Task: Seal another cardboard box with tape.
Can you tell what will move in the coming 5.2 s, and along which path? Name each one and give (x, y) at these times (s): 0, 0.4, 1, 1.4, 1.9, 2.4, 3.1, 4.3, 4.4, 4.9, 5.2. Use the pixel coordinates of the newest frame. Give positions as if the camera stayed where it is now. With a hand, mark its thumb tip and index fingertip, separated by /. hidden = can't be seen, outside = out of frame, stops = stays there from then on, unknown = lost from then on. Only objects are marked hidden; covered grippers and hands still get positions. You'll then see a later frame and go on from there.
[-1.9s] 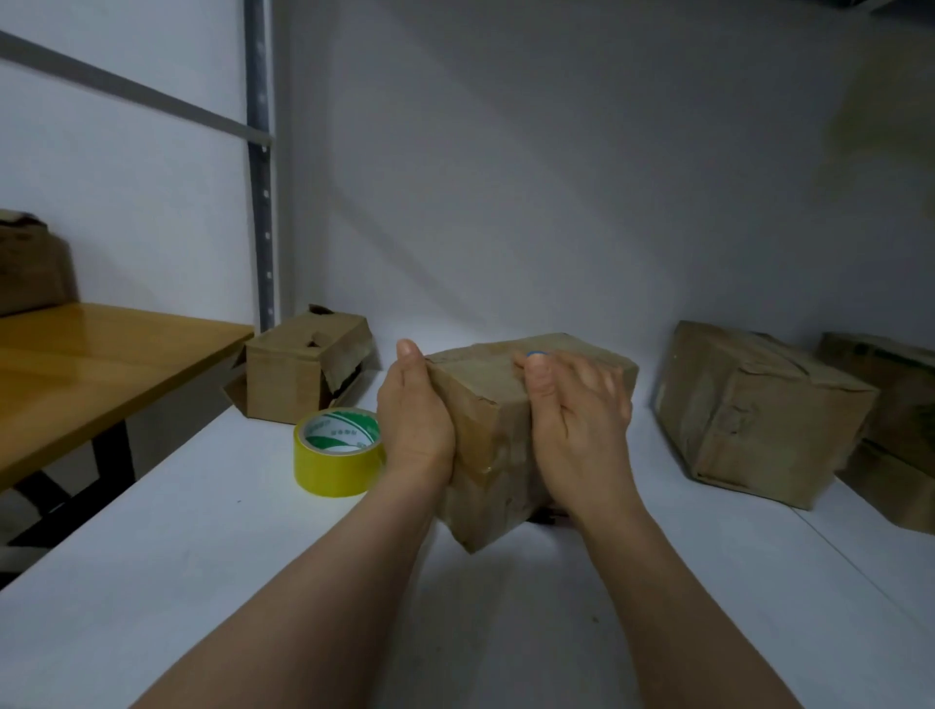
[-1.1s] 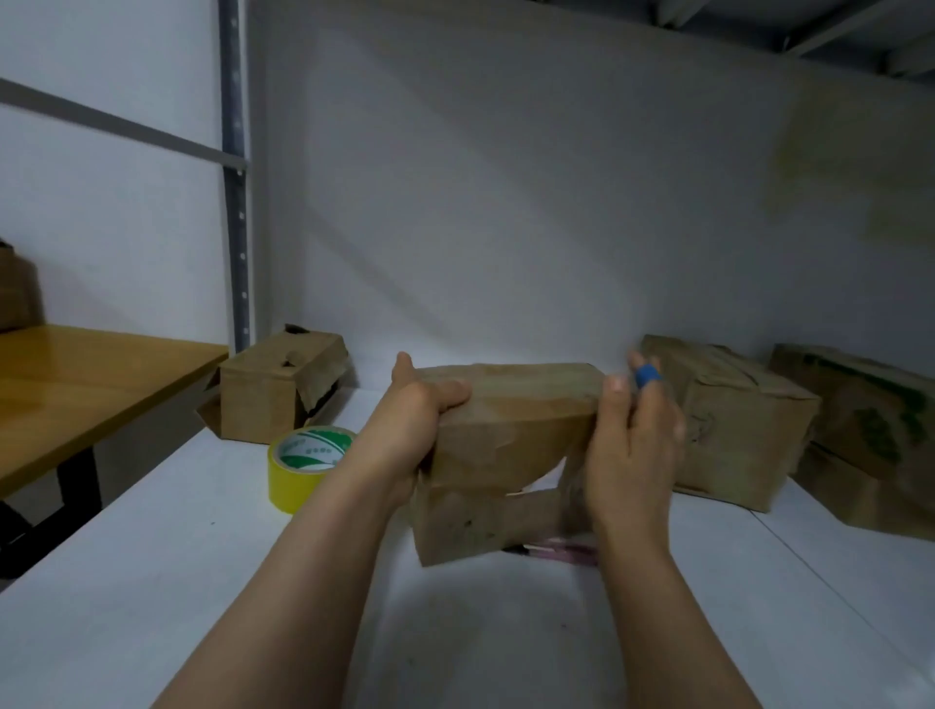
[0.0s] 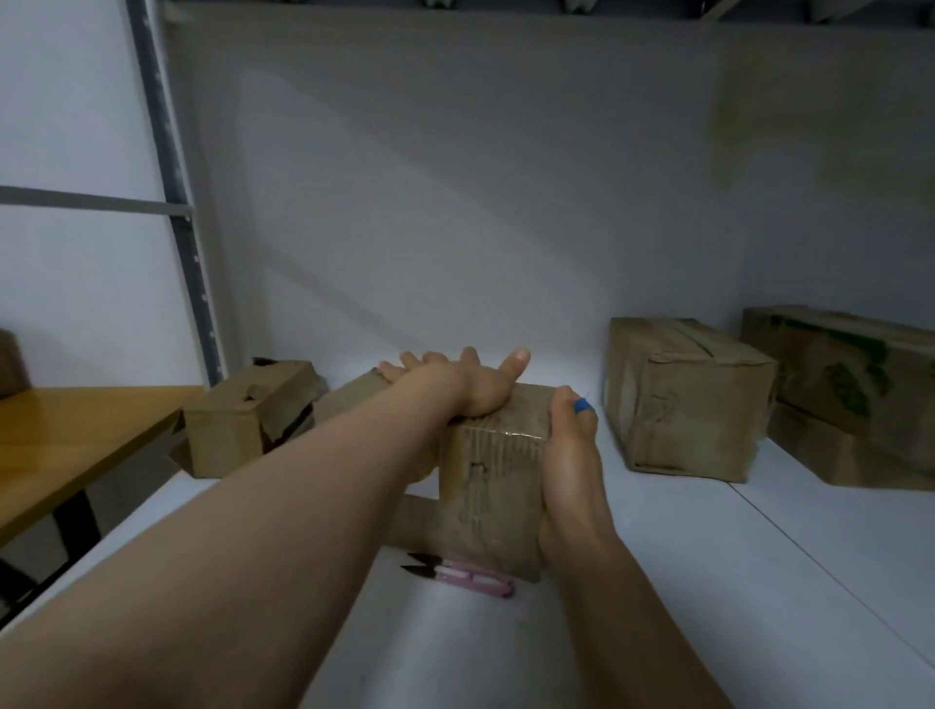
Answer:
cardboard box with white label: (460, 475) (450, 470) (437, 475) (446, 388) (439, 415) (433, 416) (441, 388) (444, 402) (443, 401) (427, 438) (464, 402)
left hand: (530, 355)/(472, 347) (536, 351)/(469, 335) (530, 436)/(501, 427) (480, 289)/(480, 295) (526, 305)/(467, 259) (487, 423)/(458, 283) (442, 290)/(415, 263) (508, 408)/(450, 382) (499, 402)/(441, 400) (472, 380)/(429, 377) (498, 297)/(455, 307)
right hand: (563, 384)/(549, 386) (524, 400)/(529, 400) (547, 415)/(512, 427) (559, 394)/(512, 345) (456, 431)/(493, 350) (457, 437)/(474, 370) (480, 429)/(490, 359) (468, 427)/(482, 368) (472, 431)/(475, 378) (465, 419)/(483, 357) (478, 395)/(498, 350)

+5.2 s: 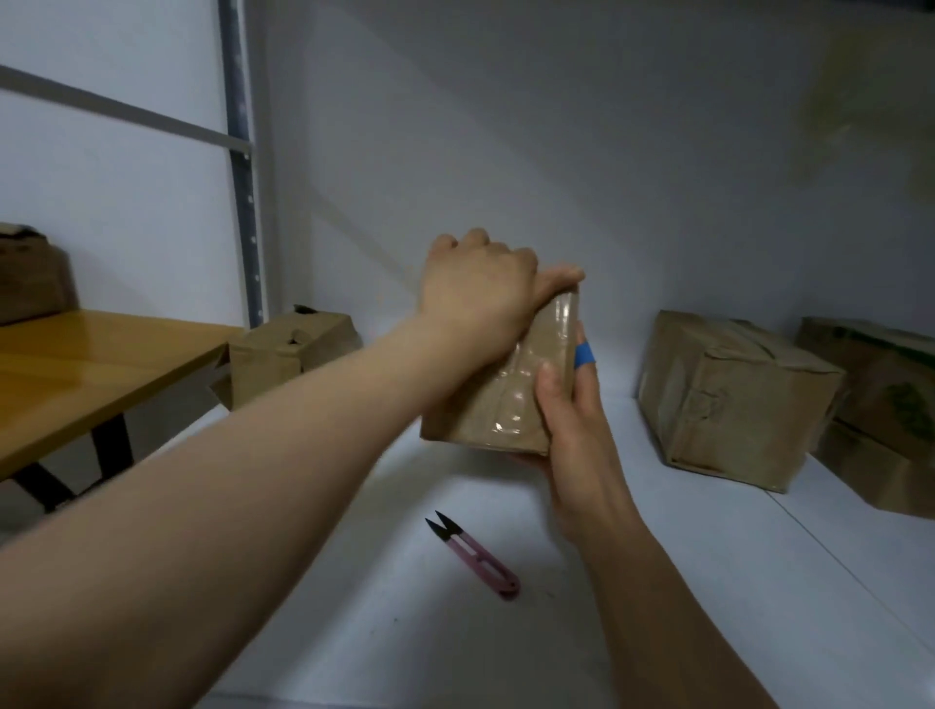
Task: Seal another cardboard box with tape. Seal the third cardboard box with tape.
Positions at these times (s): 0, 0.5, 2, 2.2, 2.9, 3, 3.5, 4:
cardboard box with white label: (508, 373) (482, 374) (552, 372) stops
small torn cardboard box: (289, 355) (289, 355) (289, 355) (289, 355) (298, 353) (309, 355) (372, 380) (398, 415)
yellow tape roll: (302, 437) (302, 437) (302, 437) (302, 437) (302, 437) (302, 437) (314, 473) (503, 449)
left hand: (569, 265)/(516, 273) (554, 386)/(526, 308) (425, 428)/(441, 368) (369, 356)/(336, 300) (319, 367)/(236, 336) (329, 374)/(249, 339) (360, 410)/(317, 356) (348, 441)/(354, 366)
right hand: (542, 361)/(561, 321) (544, 375)/(527, 343) (473, 431)/(492, 399) (481, 397)/(501, 382) (459, 483)/(436, 442) (481, 469)/(455, 426) (346, 492)/(340, 455) (542, 481)/(537, 463)

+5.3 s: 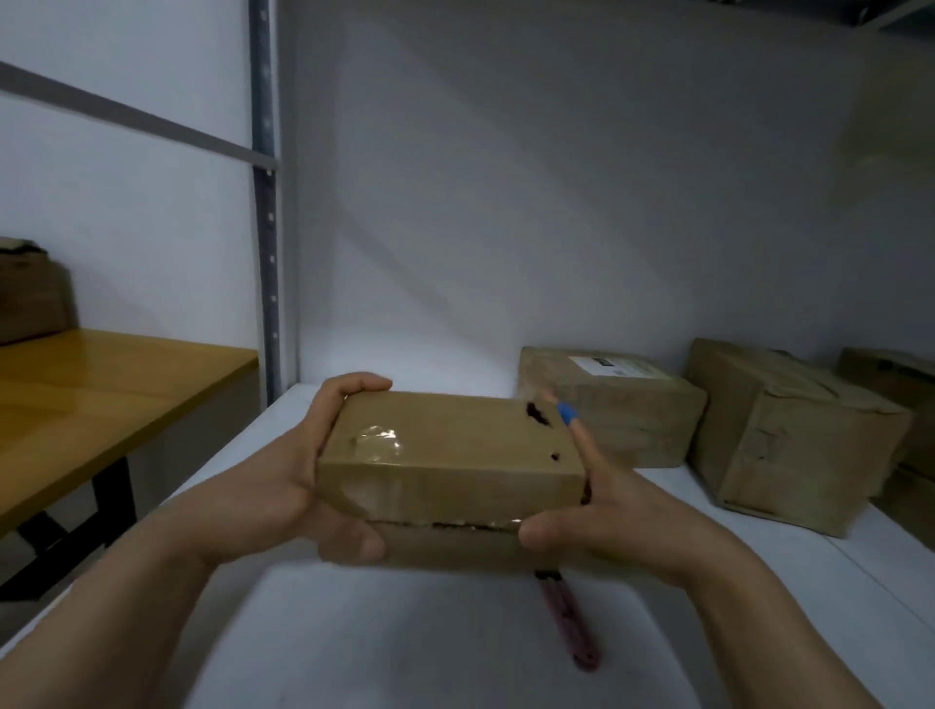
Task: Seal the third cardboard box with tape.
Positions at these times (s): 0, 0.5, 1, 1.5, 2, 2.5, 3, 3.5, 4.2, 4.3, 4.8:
small torn cardboard box: (450, 475) (469, 507) (466, 509) (461, 507) (464, 509) (468, 510) (472, 505) (460, 470) (444, 469) stops
yellow tape roll: hidden hidden hidden (624, 519) (624, 519) (624, 519) (624, 519) (624, 519) (594, 465) (606, 432) (538, 293)
left hand: (375, 565)/(394, 384) (416, 574)/(413, 420) (436, 570)/(420, 421) (453, 565)/(431, 418) (454, 570)/(431, 418) (459, 584)/(419, 402) (460, 567)/(424, 405) (458, 523)/(393, 390) (448, 469)/(372, 366) (414, 435)/(357, 351) (480, 276)/(490, 255)
right hand: (513, 540)/(534, 388) (527, 573)/(541, 417) (492, 543)/(521, 367) (472, 499)/(451, 458) (474, 488)/(445, 468) (471, 487)/(445, 466) (462, 484)/(434, 461) (568, 418)/(556, 416) (606, 456)/(629, 471) (608, 421)/(627, 434) (590, 299)/(562, 291)

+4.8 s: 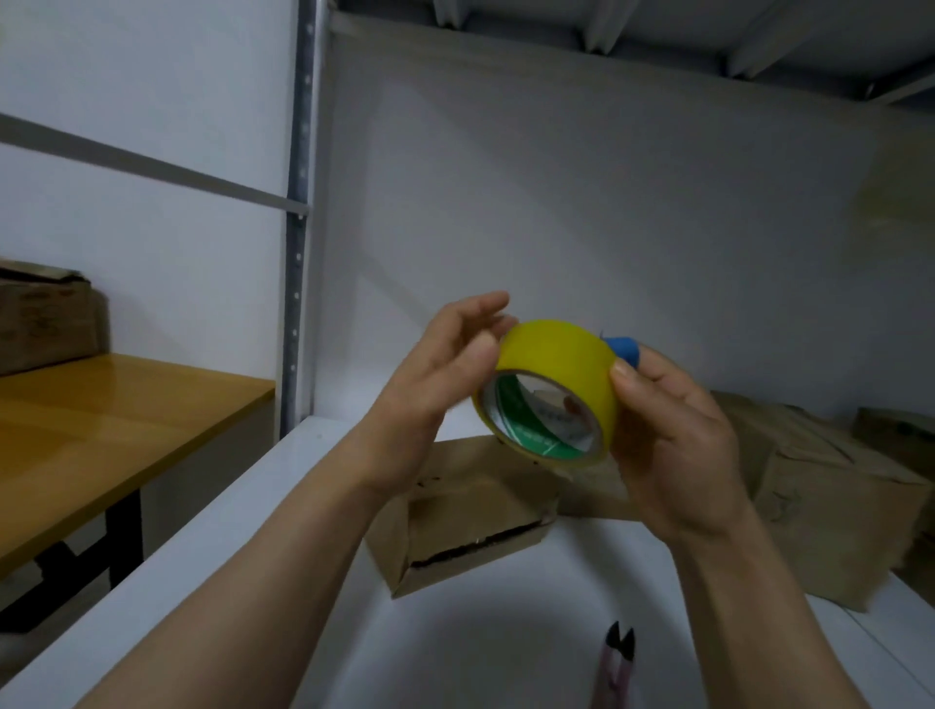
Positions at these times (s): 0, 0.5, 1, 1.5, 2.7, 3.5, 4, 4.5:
yellow tape roll: (549, 392) (600, 367) (496, 505) (558, 444) (559, 450) (542, 435) (552, 424) (521, 410)
left hand: (496, 340)/(506, 315) (529, 443)/(514, 366) (510, 441)/(525, 409) (515, 439)/(516, 402) (493, 443)/(504, 457) (488, 442)/(502, 429) (473, 428)/(486, 425) (491, 410)/(487, 408)
right hand: (601, 368)/(574, 357) (652, 390)/(631, 367) (559, 475)/(511, 466) (645, 426)/(604, 416) (625, 435)/(605, 429) (609, 432)/(595, 425) (573, 445)/(588, 425) (551, 441)/(559, 421)

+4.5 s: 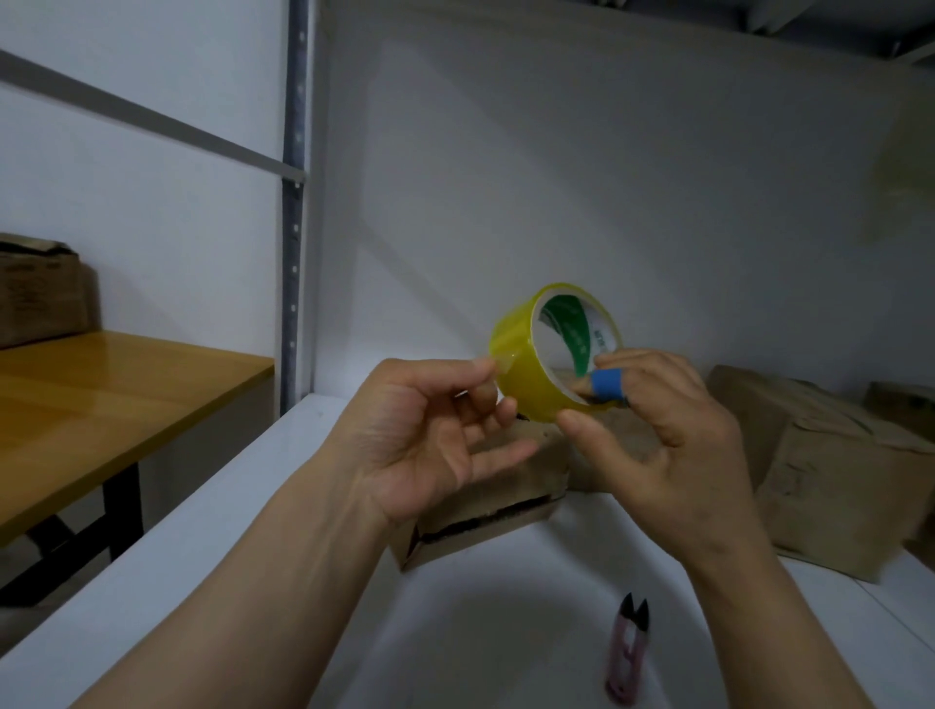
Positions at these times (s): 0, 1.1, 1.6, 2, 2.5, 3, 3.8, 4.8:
yellow tape roll: (557, 352) (644, 420) (574, 417) (564, 555) (529, 569) (519, 581) (503, 590) (470, 550)
left hand: (507, 373)/(502, 370) (440, 349)/(446, 366) (466, 355)/(475, 365) (459, 363)/(463, 366) (435, 395)/(434, 402) (428, 402)/(425, 415) (413, 383)/(396, 374) (445, 369)/(409, 376)
right hand: (570, 406)/(577, 386) (681, 432)/(642, 347) (612, 460)/(609, 358) (567, 471)/(541, 448) (494, 464)/(494, 492) (480, 475)/(475, 504) (459, 497)/(447, 447) (605, 640)/(634, 593)

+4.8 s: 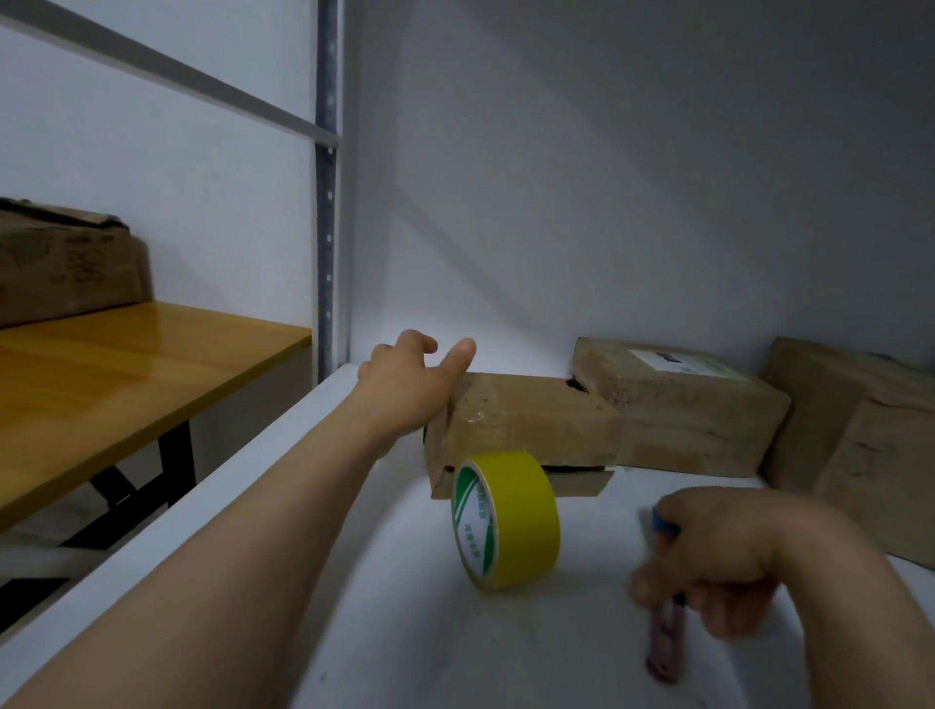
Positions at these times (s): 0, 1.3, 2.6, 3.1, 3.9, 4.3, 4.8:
yellow tape roll: (504, 519) (497, 508) (495, 517) (495, 513) (495, 516) (495, 514) (475, 537)
pink thread snips: (668, 629) (538, 394) (566, 390) (542, 450) (516, 444) (521, 390) (529, 394)
left hand: (480, 332)/(443, 342) (508, 396)/(451, 408) (484, 447)/(483, 451) (485, 446)/(484, 449) (489, 445)/(482, 462) (484, 448)/(479, 454) (509, 466)/(520, 463)
right hand: (647, 616)/(679, 571) (499, 399)/(508, 369) (546, 388)/(531, 377) (537, 432)/(532, 473) (501, 444)/(504, 454) (474, 405)/(506, 363) (489, 398)/(511, 377)

